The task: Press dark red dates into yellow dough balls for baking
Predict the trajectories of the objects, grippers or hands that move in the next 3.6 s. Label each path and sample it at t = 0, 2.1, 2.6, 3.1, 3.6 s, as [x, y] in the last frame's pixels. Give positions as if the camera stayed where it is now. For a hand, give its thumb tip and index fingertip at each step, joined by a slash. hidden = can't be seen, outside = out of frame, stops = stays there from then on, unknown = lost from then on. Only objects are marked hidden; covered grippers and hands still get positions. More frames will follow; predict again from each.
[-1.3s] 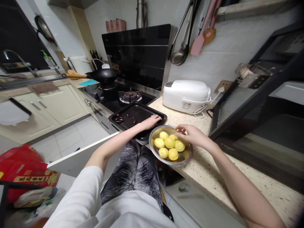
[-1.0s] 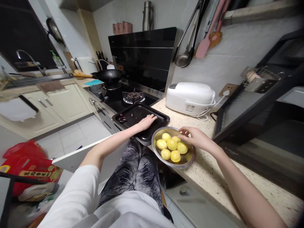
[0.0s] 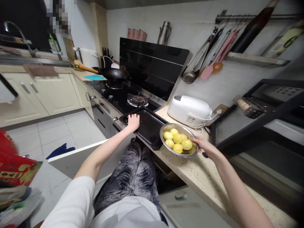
round steel bowl: [179, 140] [167, 120] [171, 119] [192, 126] [202, 166]
yellow dough ball: [170, 144] [159, 125] [161, 133] [161, 136] [161, 136]
yellow dough ball: [187, 144] hidden hidden [166, 126] [166, 126]
yellow dough ball: [178, 138] [167, 123] [165, 129] stops
yellow dough ball: [182, 137] [172, 129] stops
yellow dough ball: [174, 132] [170, 139] stops
yellow dough ball: [178, 148] [163, 120] stops
yellow dough ball: [168, 136] hidden hidden [159, 125] [159, 125]
left hand: [138, 120]/[139, 117] [159, 135]/[159, 116] [157, 134]/[160, 119] [154, 131]/[158, 120] [153, 129]/[159, 121]
right hand: [187, 139]/[192, 145] [170, 117]/[171, 117] [176, 120]/[177, 116] [208, 130]/[206, 133] [216, 175]/[221, 184]

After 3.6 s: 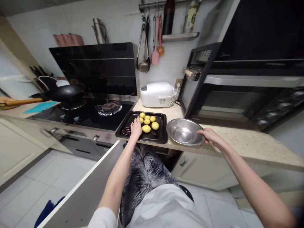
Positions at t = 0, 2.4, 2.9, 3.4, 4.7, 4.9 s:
round steel bowl: [185, 132] [165, 131] stops
black baking tray: [143, 127] [143, 127] [143, 127] hidden [134, 123] [134, 123]
yellow dough ball: [146, 129] [189, 136] [185, 132] [188, 131] [162, 127] [161, 129]
yellow dough ball: [147, 118] [147, 118] [147, 118] hidden [144, 123] [144, 122]
yellow dough ball: [147, 122] [147, 122] [147, 122] hidden [137, 122] [137, 122]
yellow dough ball: [152, 119] [152, 119] [152, 119] hidden [143, 133] [143, 133]
yellow dough ball: [155, 126] [155, 126] [155, 126] hidden [131, 127] [131, 127]
bunch of dark red dates: [126, 131] [126, 131] [126, 131] hidden [131, 113] [131, 113]
right hand: [196, 132]/[201, 136] [190, 142]/[195, 134] [186, 138]/[190, 131] [187, 137]/[190, 131] [164, 131]/[162, 125] [162, 131]/[160, 125]

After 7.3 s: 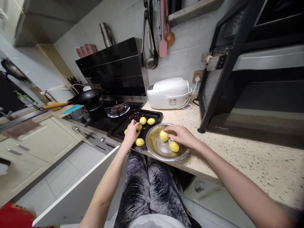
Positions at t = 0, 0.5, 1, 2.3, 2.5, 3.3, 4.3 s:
yellow dough ball: [139, 127] [158, 137] [158, 140] [161, 147] stops
yellow dough ball: [140, 142] [140, 142] [140, 142] [138, 137] [150, 137] [155, 140] [157, 139]
yellow dough ball: [126, 132] [126, 132] [126, 132] [126, 132] [126, 132] [126, 132] [134, 132]
left hand: [139, 131]/[141, 124] [161, 141]/[160, 133] [158, 142]/[161, 139] [141, 139]/[140, 132] [152, 140]/[151, 133] [153, 140]/[156, 135] [137, 135]/[137, 129]

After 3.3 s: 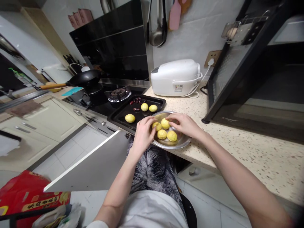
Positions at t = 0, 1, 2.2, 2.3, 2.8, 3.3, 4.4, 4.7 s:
yellow dough ball: [130, 118] [135, 117] [166, 122] [169, 119] [178, 125] [175, 129] [179, 129] [179, 129]
left hand: [154, 127]/[158, 122] [138, 121]/[138, 114] [163, 131]/[166, 123] [164, 132]/[167, 125] [169, 137]/[171, 132] [168, 136]/[172, 133] [153, 112]/[158, 109] [160, 110]/[159, 104]
right hand: [169, 123]/[164, 121] [171, 122]/[163, 122] [167, 126]/[166, 117] [170, 123]/[169, 115] [181, 129]/[174, 124] [178, 128]/[173, 129] [171, 125]/[164, 121] [171, 126]/[164, 123]

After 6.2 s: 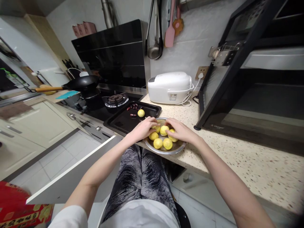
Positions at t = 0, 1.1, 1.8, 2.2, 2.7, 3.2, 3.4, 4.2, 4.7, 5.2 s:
yellow dough ball: [141, 113] [141, 114] [155, 120] [162, 133] stops
left hand: [156, 129]/[161, 128] [141, 117]/[144, 111] [157, 125]/[155, 116] [163, 139]/[166, 130] [161, 136]/[166, 132] [161, 135]/[166, 135] [162, 136]/[167, 134] [163, 137]/[167, 132] [163, 137]/[168, 134] [152, 130]/[159, 121]
right hand: [166, 131]/[165, 128] [167, 125]/[163, 125] [168, 125]/[165, 125] [167, 125]/[165, 125] [169, 138]/[168, 134] [172, 146]/[168, 139] [170, 148]/[169, 140] [169, 149]/[167, 142] [171, 141]/[170, 140] [170, 125]/[168, 125]

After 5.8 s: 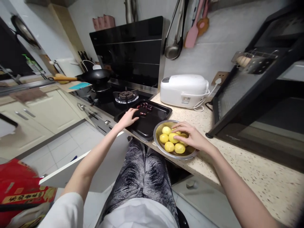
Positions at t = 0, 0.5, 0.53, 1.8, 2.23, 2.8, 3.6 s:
bunch of dark red dates: [144, 108] [149, 108] [149, 108] [155, 108] [167, 118] [169, 127] [165, 130]
left hand: [138, 118]/[139, 110] [152, 113]/[147, 102] [153, 113]/[147, 102] [158, 111]/[159, 108] [173, 121]/[172, 115] [176, 131]/[176, 123] [168, 132]/[171, 127]
right hand: [174, 137]/[171, 135] [173, 136]/[170, 135] [173, 136]/[170, 135] [174, 135]/[171, 133] [180, 126]/[176, 124] [177, 130]/[171, 125] [180, 128]/[178, 125]

